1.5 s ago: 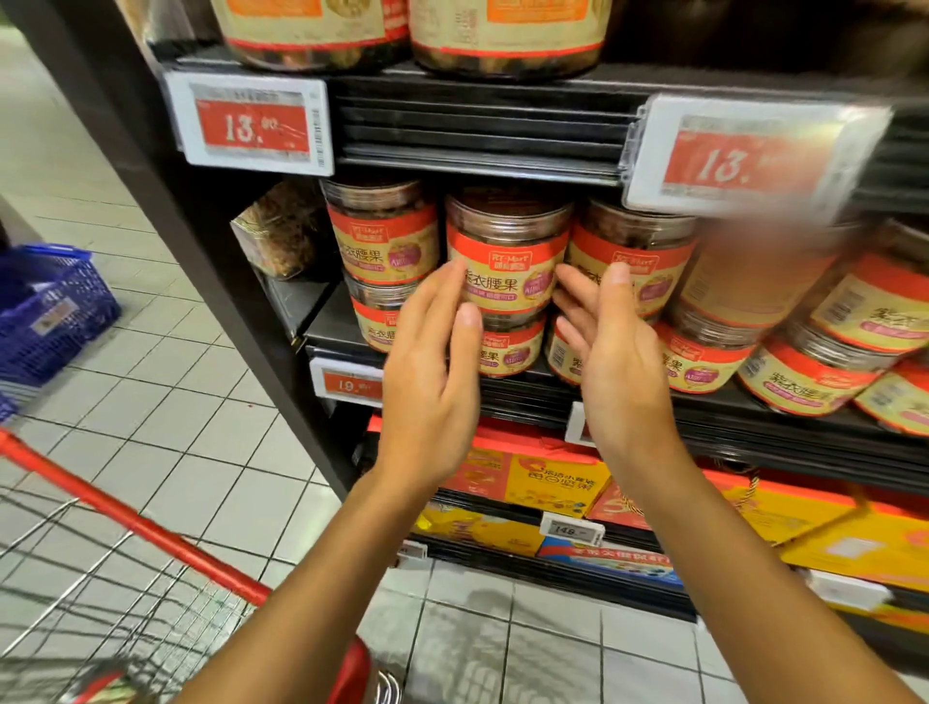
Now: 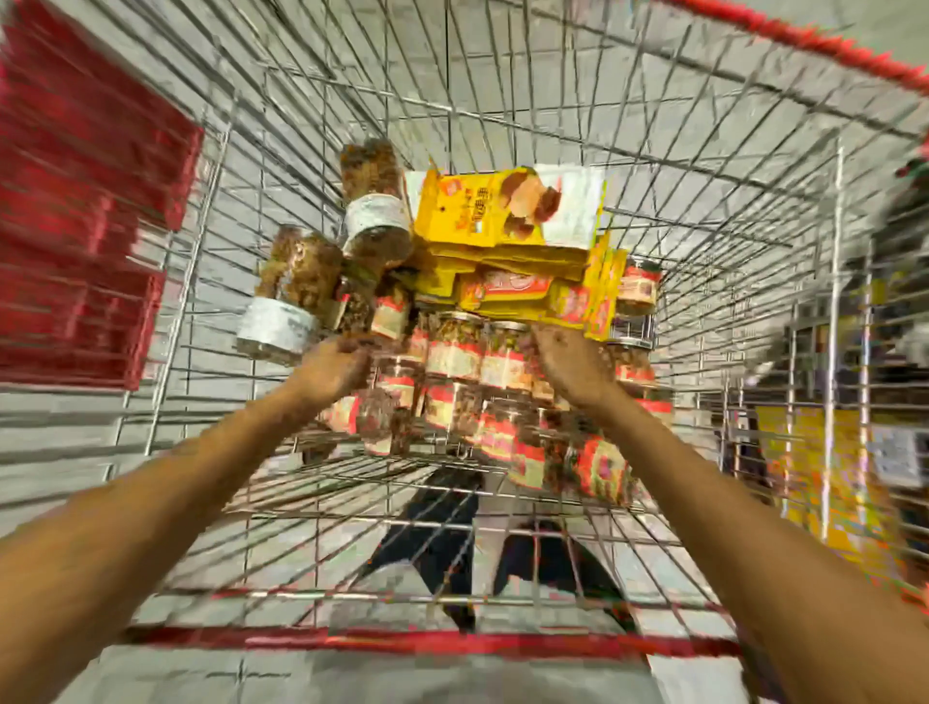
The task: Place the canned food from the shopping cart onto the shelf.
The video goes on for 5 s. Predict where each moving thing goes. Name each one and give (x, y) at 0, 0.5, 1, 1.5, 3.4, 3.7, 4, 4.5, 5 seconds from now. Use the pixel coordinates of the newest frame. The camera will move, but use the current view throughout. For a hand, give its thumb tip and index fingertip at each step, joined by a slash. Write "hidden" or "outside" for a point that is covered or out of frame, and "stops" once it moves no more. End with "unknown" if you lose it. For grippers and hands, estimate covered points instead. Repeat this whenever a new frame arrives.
cashew jar with red and yellow label: hidden (460, 368) (504, 330) (552, 307) hidden outside outside outside outside
cashew jar with red and yellow label: hidden (450, 403) (450, 403) (467, 387) outside outside outside outside outside
left hand: (364, 359)/(372, 376) (390, 413)/(386, 397) (466, 304)/(462, 309) (493, 391)/(475, 396) outside outside outside outside outside
right hand: (534, 320)/(518, 355) (480, 360)/(465, 367) (545, 304)/(497, 328) (607, 285)/(547, 301) unknown

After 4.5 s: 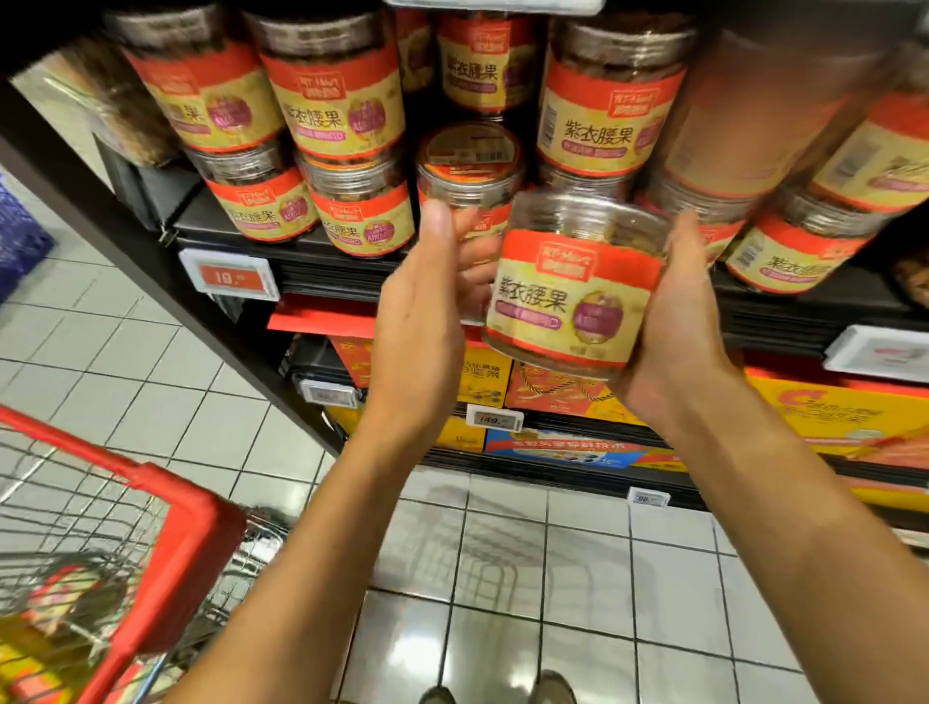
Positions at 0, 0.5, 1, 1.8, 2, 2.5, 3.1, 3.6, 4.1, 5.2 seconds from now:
cashew jar with red and yellow label: (573, 286) (458, 131) (471, 114) (462, 107) stops
cashew jar with red and yellow label: hidden hidden hidden hidden hidden hidden outside outside outside (747, 348)
cashew jar with red and yellow label: hidden hidden hidden hidden hidden hidden outside outside outside (456, 389)
left hand: (470, 213)/(514, 212) (539, 119)/(361, 58) (429, 197)/(395, 139) outside unknown
right hand: (669, 203)/(569, 210) (637, 194)/(537, 188) (583, 153)/(508, 151) outside unknown

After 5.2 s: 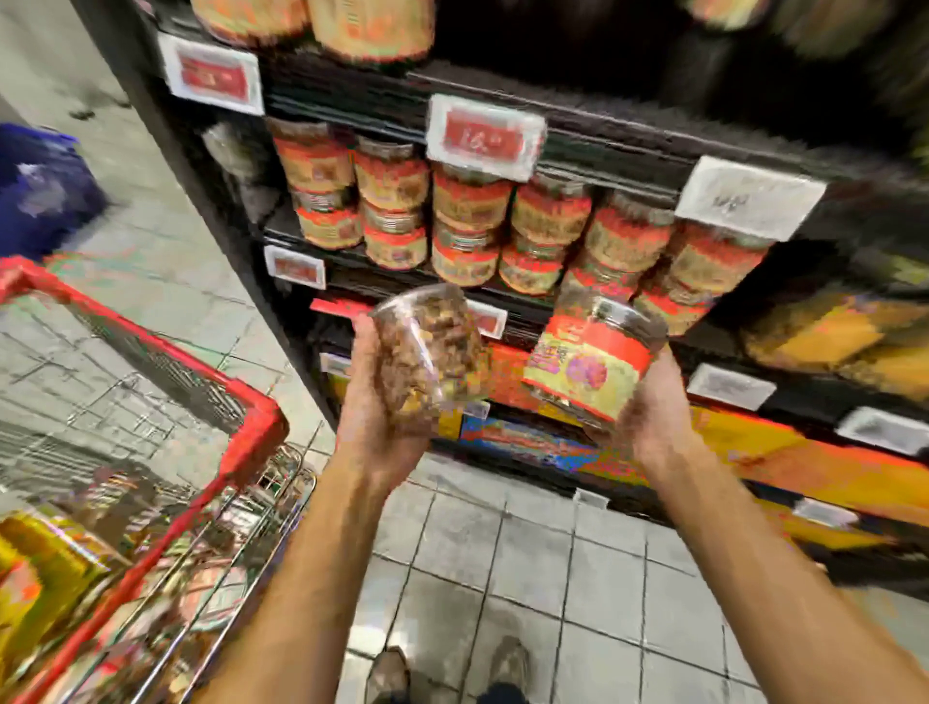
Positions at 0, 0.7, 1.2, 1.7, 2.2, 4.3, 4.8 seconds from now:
cashew jar with red and yellow label: (592, 357) (630, 399) (625, 368) (607, 347) (533, 229) hidden hidden
cashew jar with red and yellow label: (431, 353) (527, 257) (531, 266) stops
left hand: (404, 328)/(459, 331) (576, 264)/(490, 254) (546, 346)/(526, 308) (517, 300)/(530, 289) (585, 242)/(484, 191) outside unknown
right hand: (641, 321)/(586, 326) (671, 361)/(624, 367) (660, 334)/(616, 339) (664, 304)/(609, 313) (636, 277)/(583, 264) (32, 644)/(71, 656) unknown

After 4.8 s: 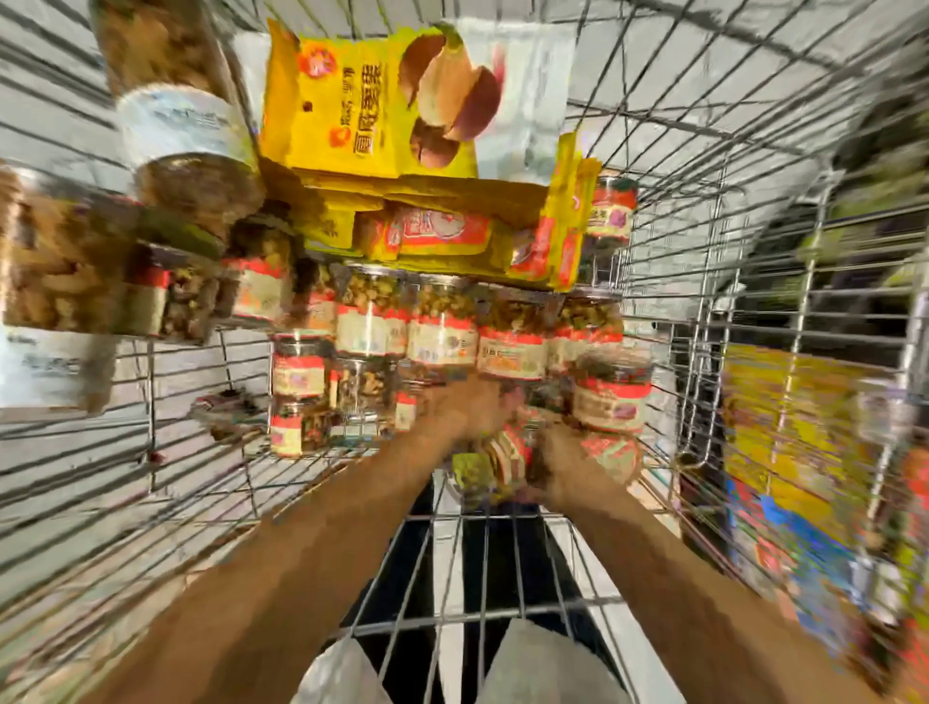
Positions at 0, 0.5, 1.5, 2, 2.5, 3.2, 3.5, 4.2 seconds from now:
cashew jar with red and yellow label: (462, 416) (431, 381) (539, 316) hidden outside outside outside outside
cashew jar with red and yellow label: hidden (434, 450) (444, 416) hidden hidden outside outside outside

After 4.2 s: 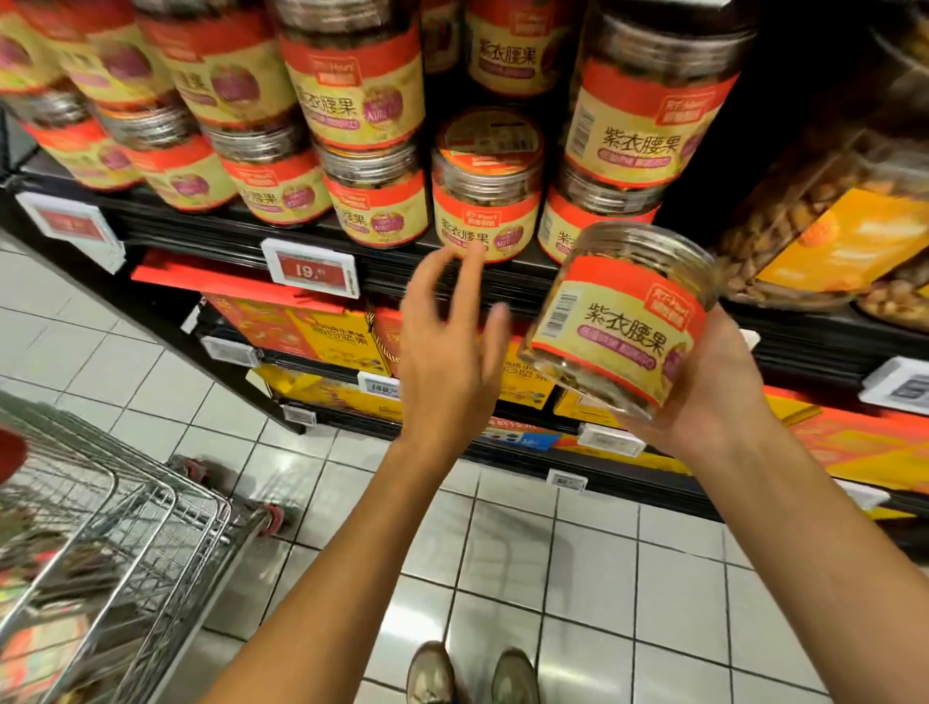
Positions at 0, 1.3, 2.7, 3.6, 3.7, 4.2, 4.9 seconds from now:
cashew jar with red and yellow label: (620, 319) (499, 101) hidden hidden hidden hidden hidden
cashew jar with red and yellow label: (486, 186) (490, 213) stops
cashew jar with red and yellow label: outside outside outside (178, 672) (193, 666) (142, 639) (83, 588)
left hand: (472, 292)/(470, 256) (458, 217)/(452, 160) outside unknown
right hand: (673, 271)/(609, 281) (606, 129)/(528, 134) outside unknown

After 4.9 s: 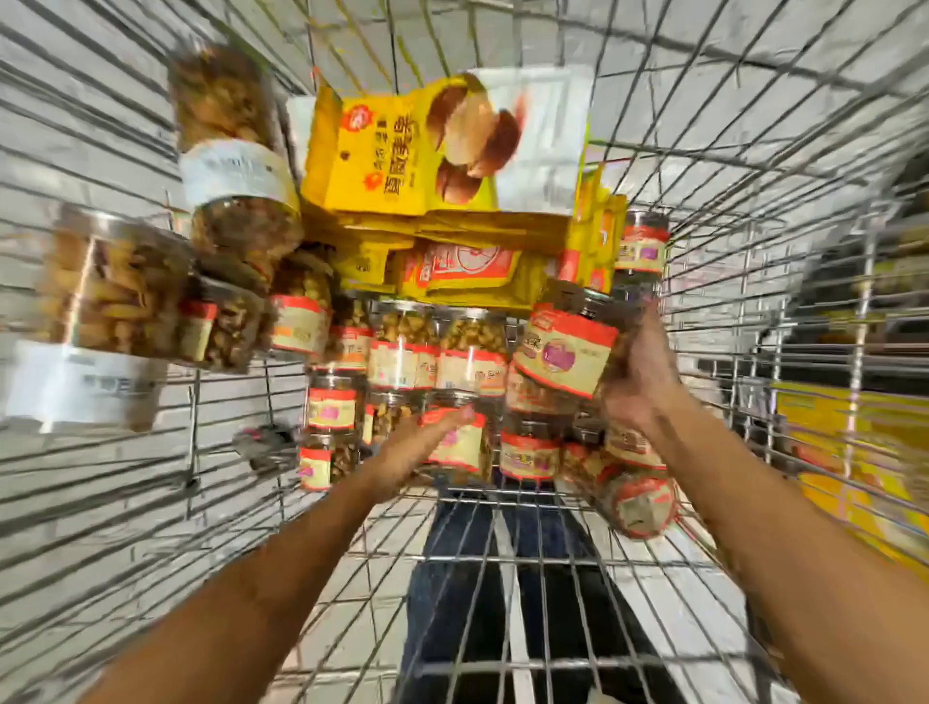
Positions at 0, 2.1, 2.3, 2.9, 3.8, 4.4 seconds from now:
cashew jar with red and yellow label: (572, 343) hidden outside outside hidden outside
cashew jar with red and yellow label: (456, 434) outside outside outside hidden hidden
left hand: (478, 410)/(469, 408) outside outside outside unknown

